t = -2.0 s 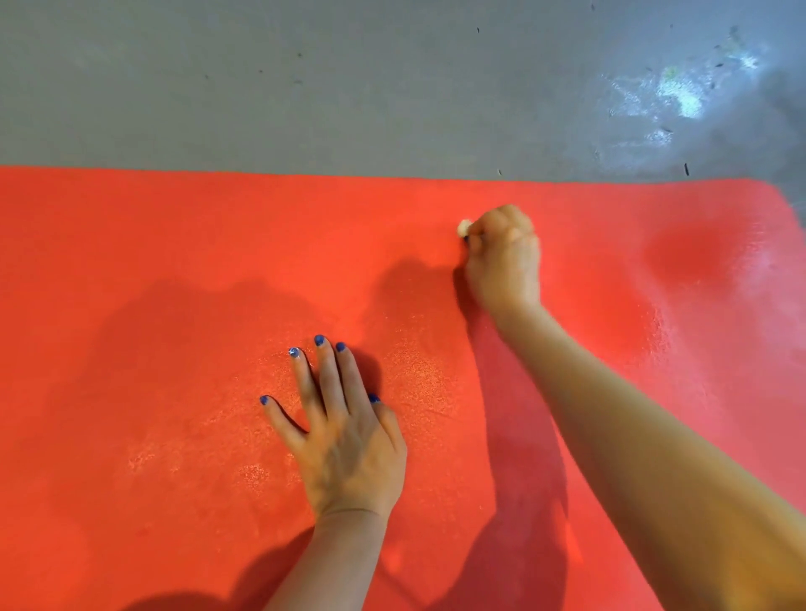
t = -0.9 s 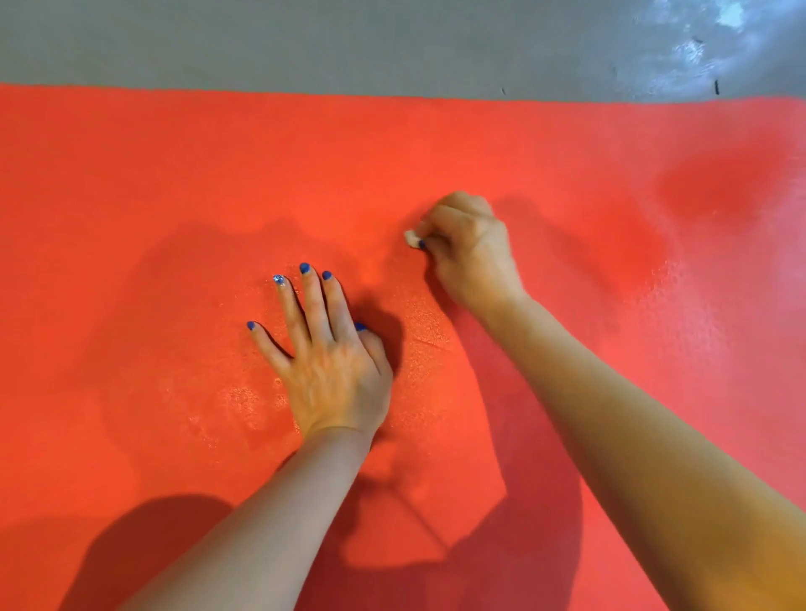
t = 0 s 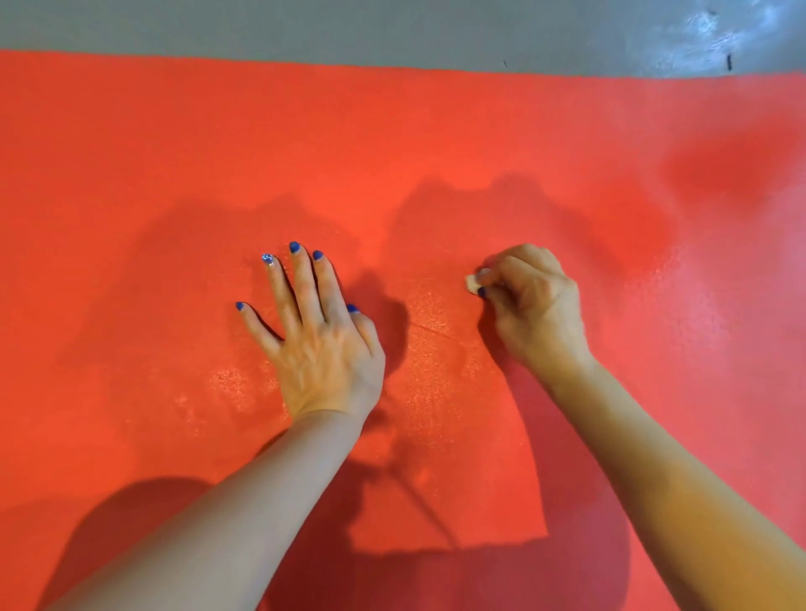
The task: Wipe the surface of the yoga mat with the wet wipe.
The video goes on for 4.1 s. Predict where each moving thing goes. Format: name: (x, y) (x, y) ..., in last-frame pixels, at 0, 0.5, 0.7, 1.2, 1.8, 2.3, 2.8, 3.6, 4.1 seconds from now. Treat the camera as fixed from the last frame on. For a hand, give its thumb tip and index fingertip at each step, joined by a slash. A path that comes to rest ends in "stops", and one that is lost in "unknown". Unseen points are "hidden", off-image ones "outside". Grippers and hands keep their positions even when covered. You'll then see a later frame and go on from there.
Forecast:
crumpled white wet wipe: (475, 283) (498, 314) (496, 313) (501, 342) (468, 349) (412, 380) (512, 360) (516, 376) (525, 416)
left hand: (345, 312)/(311, 259) (342, 312)/(310, 257) (344, 312)/(310, 258) (343, 311)/(309, 257) (344, 311)/(311, 256) (342, 312)/(309, 257) (342, 311)/(309, 257) (362, 415)/(344, 350) (364, 414)/(346, 351)
right hand: (489, 285)/(482, 287) (511, 312)/(505, 315) (516, 313)/(508, 313) (520, 346)/(513, 347) (481, 351)/(472, 356) (431, 389)/(417, 385) (525, 368)/(520, 366) (538, 387)/(523, 380) (542, 426)/(531, 422)

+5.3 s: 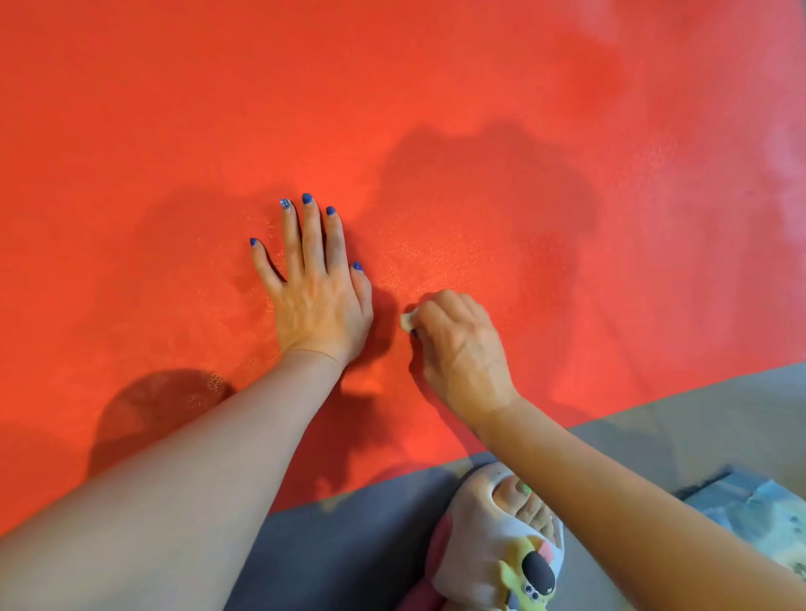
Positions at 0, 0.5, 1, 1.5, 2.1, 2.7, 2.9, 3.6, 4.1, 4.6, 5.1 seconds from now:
crumpled white wet wipe: (408, 320) (401, 344) (403, 371) (409, 390) (434, 398) (516, 414) (492, 419) (554, 301) (538, 269) (541, 259) (554, 231)
left hand: (349, 266)/(322, 213) (349, 266)/(322, 212) (348, 265)/(321, 211) (348, 265)/(322, 210) (348, 266)/(322, 210) (349, 266)/(323, 210) (349, 267)/(323, 212) (348, 269)/(322, 211) (349, 268)/(323, 211) (346, 267)/(322, 212) (364, 183)/(326, 133)
right hand: (424, 331)/(412, 329) (422, 351)/(405, 356) (417, 380)/(406, 380) (431, 398)/(415, 400) (448, 408)/(446, 402) (528, 412)/(533, 422) (505, 424)/(499, 416) (567, 301)/(569, 319) (550, 272)/(555, 282) (552, 265)/(556, 270) (561, 230)/(567, 245)

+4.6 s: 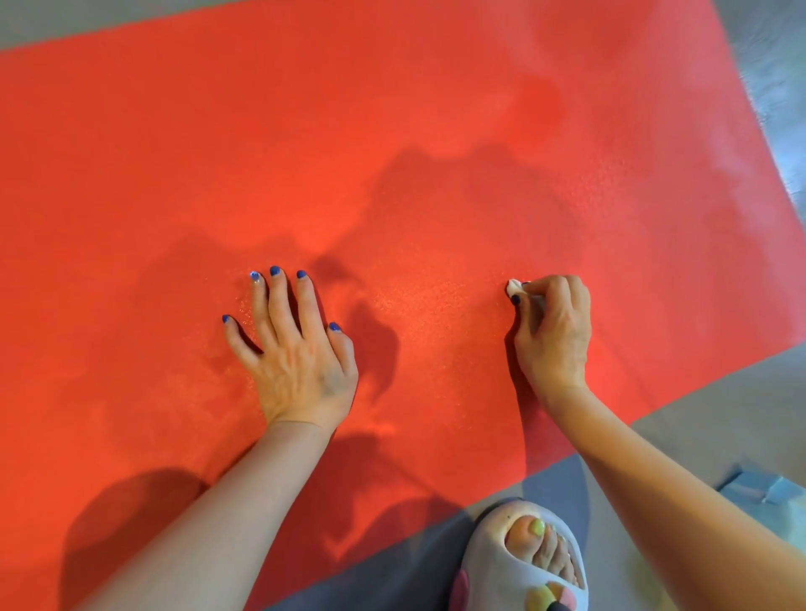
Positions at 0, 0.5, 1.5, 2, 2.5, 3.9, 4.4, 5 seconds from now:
crumpled white wet wipe: (514, 289) (522, 261) (475, 89) (432, 48) (335, 9) (400, 17) (427, 2) (432, 52)
left hand: (322, 328)/(291, 278) (328, 243)/(284, 200) (331, 245)/(287, 201) (333, 250)/(288, 203) (332, 250)/(291, 208) (380, 160)/(337, 120) stops
right hand: (525, 293)/(530, 297) (528, 259)/(537, 272) (487, 80)/(495, 88) (441, 40)/(454, 46) outside/(352, 3) (408, 9)/(410, 24) outside/(443, 10) (439, 39)/(452, 61)

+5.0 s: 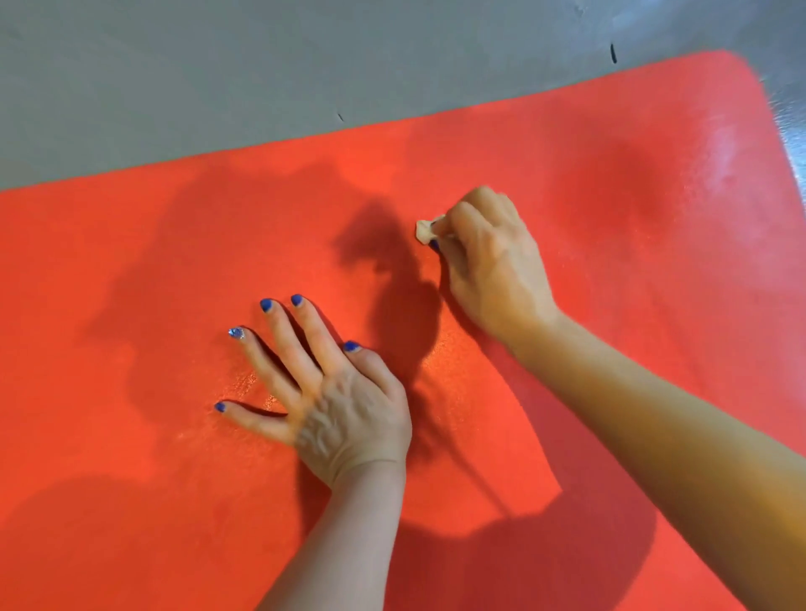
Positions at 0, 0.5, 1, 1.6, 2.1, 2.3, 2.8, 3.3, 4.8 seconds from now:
crumpled white wet wipe: (426, 231) (440, 278) (449, 332) (470, 415) (502, 417) (552, 398) (509, 445) (497, 494) (567, 525)
left hand: (347, 353)/(297, 305) (346, 352)/(297, 304) (346, 347)/(297, 300) (344, 348)/(294, 300) (342, 347)/(291, 297) (343, 347)/(292, 296) (401, 432)/(360, 375) stops
right hand: (435, 221)/(450, 240) (457, 268)/(461, 283) (460, 334)/(463, 344) (485, 412)/(482, 421) (522, 417)/(515, 426) (566, 404)/(563, 407) (527, 444)/(520, 457) (513, 491)/(508, 504) (575, 537)/(573, 543)

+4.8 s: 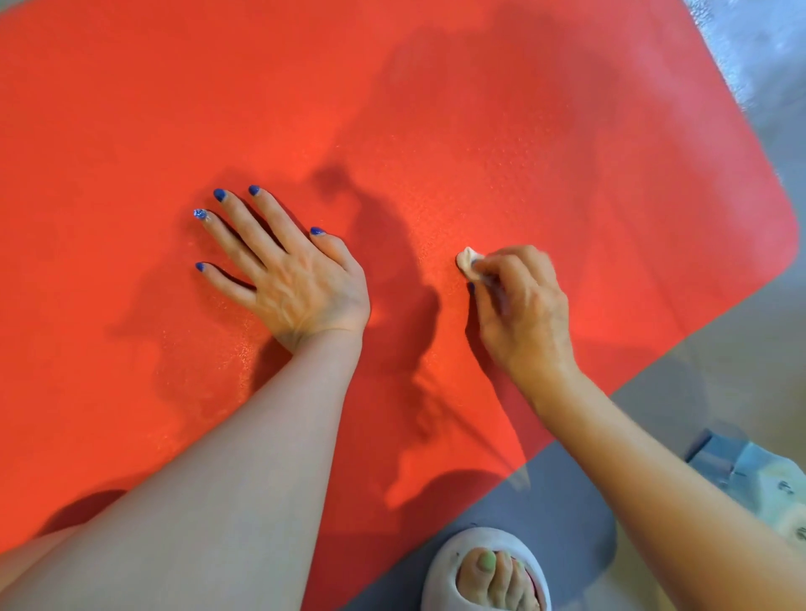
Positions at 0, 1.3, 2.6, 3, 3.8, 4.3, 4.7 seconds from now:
crumpled white wet wipe: (470, 263) (495, 401) (487, 294) (483, 274) (545, 344) (560, 330) (542, 246)
left hand: (307, 239)/(246, 197) (308, 239)/(247, 196) (307, 238)/(247, 196) (308, 237)/(248, 196) (306, 237)/(245, 193) (468, 258)/(445, 202) (461, 260)/(437, 199)
right hand: (477, 268)/(480, 277) (522, 400)/(504, 398) (512, 286)/(503, 296) (505, 267)/(497, 272) (567, 332)/(549, 338) (582, 327)/(571, 332) (566, 239)/(559, 261)

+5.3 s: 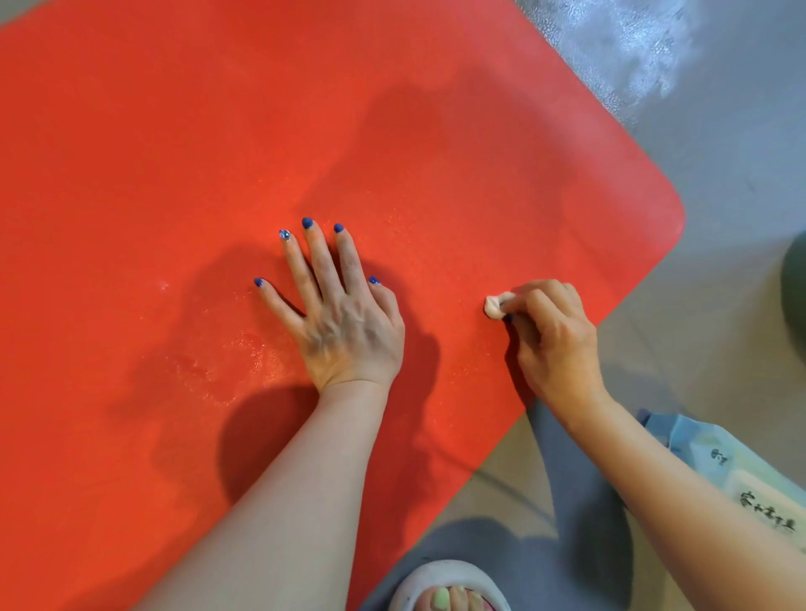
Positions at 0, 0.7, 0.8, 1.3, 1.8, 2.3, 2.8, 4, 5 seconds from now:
crumpled white wet wipe: (495, 306) (467, 249) (527, 245) (543, 285) (585, 258) (608, 232) (627, 215) (622, 187) (435, 227)
left hand: (365, 283)/(330, 230) (364, 285)/(329, 233) (363, 283)/(328, 230) (363, 282)/(329, 229) (364, 283)/(329, 230) (366, 283)/(342, 223) (365, 283)/(340, 227) (369, 249)/(343, 197) (373, 248)/(349, 197)
right hand: (514, 302)/(507, 312) (489, 240)/(482, 253) (546, 249)/(537, 253) (564, 292)/(553, 292) (602, 274)/(595, 270) (622, 245)/(617, 242) (642, 227)/(635, 224) (627, 182)/(627, 198) (453, 215)/(451, 228)

